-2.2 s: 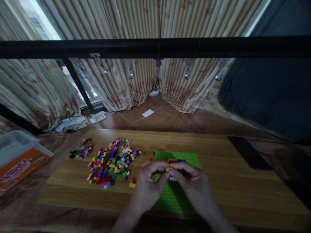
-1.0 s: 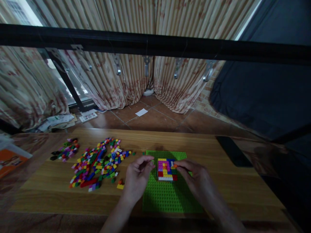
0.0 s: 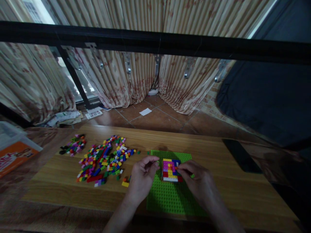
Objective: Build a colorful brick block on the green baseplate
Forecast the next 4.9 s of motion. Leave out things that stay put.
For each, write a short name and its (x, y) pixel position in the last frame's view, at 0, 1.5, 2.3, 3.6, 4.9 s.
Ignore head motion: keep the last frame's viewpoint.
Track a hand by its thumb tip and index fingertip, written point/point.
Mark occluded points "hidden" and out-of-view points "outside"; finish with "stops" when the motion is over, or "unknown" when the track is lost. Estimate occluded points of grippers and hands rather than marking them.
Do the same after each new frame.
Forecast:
small lime green brick: hidden (169, 172) (181, 170) (179, 170) hidden
left hand: (159, 164)/(160, 161) (170, 171)/(170, 160) (162, 167)/(163, 165) (163, 168)/(165, 166) (143, 175)/(144, 176)
right hand: (179, 168)/(177, 173) (171, 177)/(166, 169) (182, 172)/(179, 168) (179, 170)/(180, 168) (184, 159)/(184, 160)

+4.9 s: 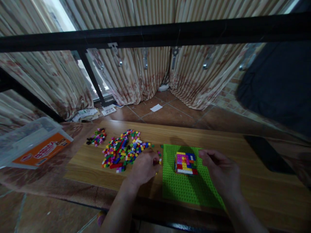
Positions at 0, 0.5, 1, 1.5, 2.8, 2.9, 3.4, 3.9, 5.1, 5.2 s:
small yellow brick: (160, 161) (162, 158) (177, 158) (183, 160) (198, 159) (196, 161) (191, 163) hidden hidden hidden
left hand: (158, 165)/(160, 167) (159, 160)/(161, 162) (177, 162)/(179, 161) (183, 160)/(185, 159) (173, 153)/(173, 151) (174, 153)/(173, 152) unknown
right hand: (201, 152)/(200, 153) (201, 152)/(198, 154) (185, 166)/(177, 160) (186, 162)/(182, 161) (198, 161)/(196, 160) (197, 162)/(194, 161) (191, 163)/(190, 162) (189, 164)/(190, 164) (204, 153)/(205, 152) (203, 154)/(203, 152)

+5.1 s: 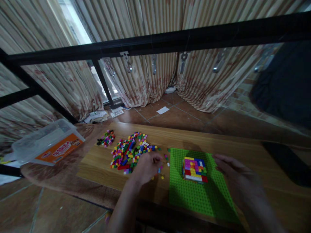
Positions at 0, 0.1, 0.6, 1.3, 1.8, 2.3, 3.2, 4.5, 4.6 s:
left hand: (162, 164)/(165, 165) (166, 166)/(169, 167) (170, 164)/(172, 165) (194, 170)/(192, 178) (183, 158)/(181, 162) (182, 158)/(180, 163) (177, 156)/(176, 160) (159, 167)/(161, 167) (158, 166)/(161, 167)
right hand: (215, 160)/(215, 158) (213, 160)/(213, 158) (212, 160)/(212, 158) (193, 176)/(189, 173) (205, 170)/(202, 170) (202, 170)/(201, 171) (202, 169)/(201, 172) (210, 164)/(208, 166) (210, 163)/(209, 165)

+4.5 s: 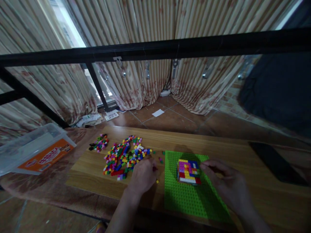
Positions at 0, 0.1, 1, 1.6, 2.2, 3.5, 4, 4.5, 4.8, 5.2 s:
small pink brick: hidden hidden (184, 178) (186, 166) (182, 170) (186, 167) hidden hidden hidden hidden
small light blue brick: hidden hidden hidden hidden hidden hidden (153, 173) (153, 173) (153, 172) (158, 164)
left hand: (154, 170)/(156, 171) (153, 170)/(156, 171) (189, 184)/(189, 165) (176, 167)/(177, 162) (181, 169)/(182, 167) (182, 167)/(181, 166) (160, 155)/(160, 154) (151, 170)/(154, 170) (152, 176)/(156, 173) (158, 166)/(163, 162)
right hand: (202, 166)/(201, 167) (203, 165)/(202, 167) (186, 181)/(179, 176) (192, 173)/(184, 169) (186, 172)/(183, 174) (191, 168)/(188, 170) (205, 161)/(203, 159) (201, 163)/(199, 161) (198, 164)/(196, 161) (196, 164)/(193, 163)

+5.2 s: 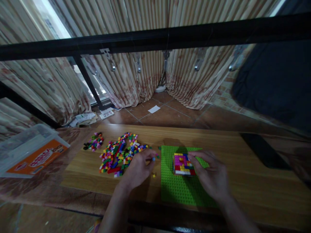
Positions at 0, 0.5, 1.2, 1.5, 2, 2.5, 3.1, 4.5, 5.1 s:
small light blue brick: (154, 159) (175, 162) (188, 156) (182, 160) stops
small yellow square brick: (154, 175) hidden hidden hidden hidden hidden hidden (154, 176) (172, 164)
left hand: (154, 162)/(159, 157) (174, 165)/(174, 146) (168, 157)/(170, 146) (168, 159)/(171, 151) (170, 161)/(175, 153) (172, 161)/(180, 157) (172, 162)/(179, 157) (151, 178)/(156, 180) (172, 166)/(177, 166)
right hand: (190, 157)/(188, 156) (179, 165)/(173, 161) (191, 156)/(188, 157) (185, 160)/(183, 161) (184, 160)/(182, 161) (183, 160)/(180, 163) (187, 156)/(185, 151) (193, 152)/(190, 150) (194, 153)/(190, 151)

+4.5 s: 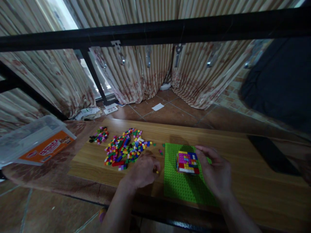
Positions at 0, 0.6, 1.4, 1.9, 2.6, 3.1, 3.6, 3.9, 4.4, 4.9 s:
small yellow square brick: (157, 172) (176, 161) (188, 159) (187, 161) (187, 161) (187, 161) hidden hidden hidden hidden
left hand: (154, 174)/(159, 175) (176, 163)/(181, 163) (181, 163)/(183, 150) (174, 159)/(177, 152) (175, 160)/(180, 154) (174, 161)/(179, 155) (169, 157)/(173, 151) (150, 144)/(151, 139) (143, 142)/(143, 137) (143, 142)/(144, 138)
right hand: (198, 151)/(195, 148) (200, 152)/(195, 150) (191, 160)/(187, 161) (190, 161)/(187, 163) (189, 161)/(189, 164) (189, 161)/(187, 165) (201, 156)/(200, 156) (191, 164)/(189, 164) (151, 178)/(146, 177) (147, 171)/(144, 173)

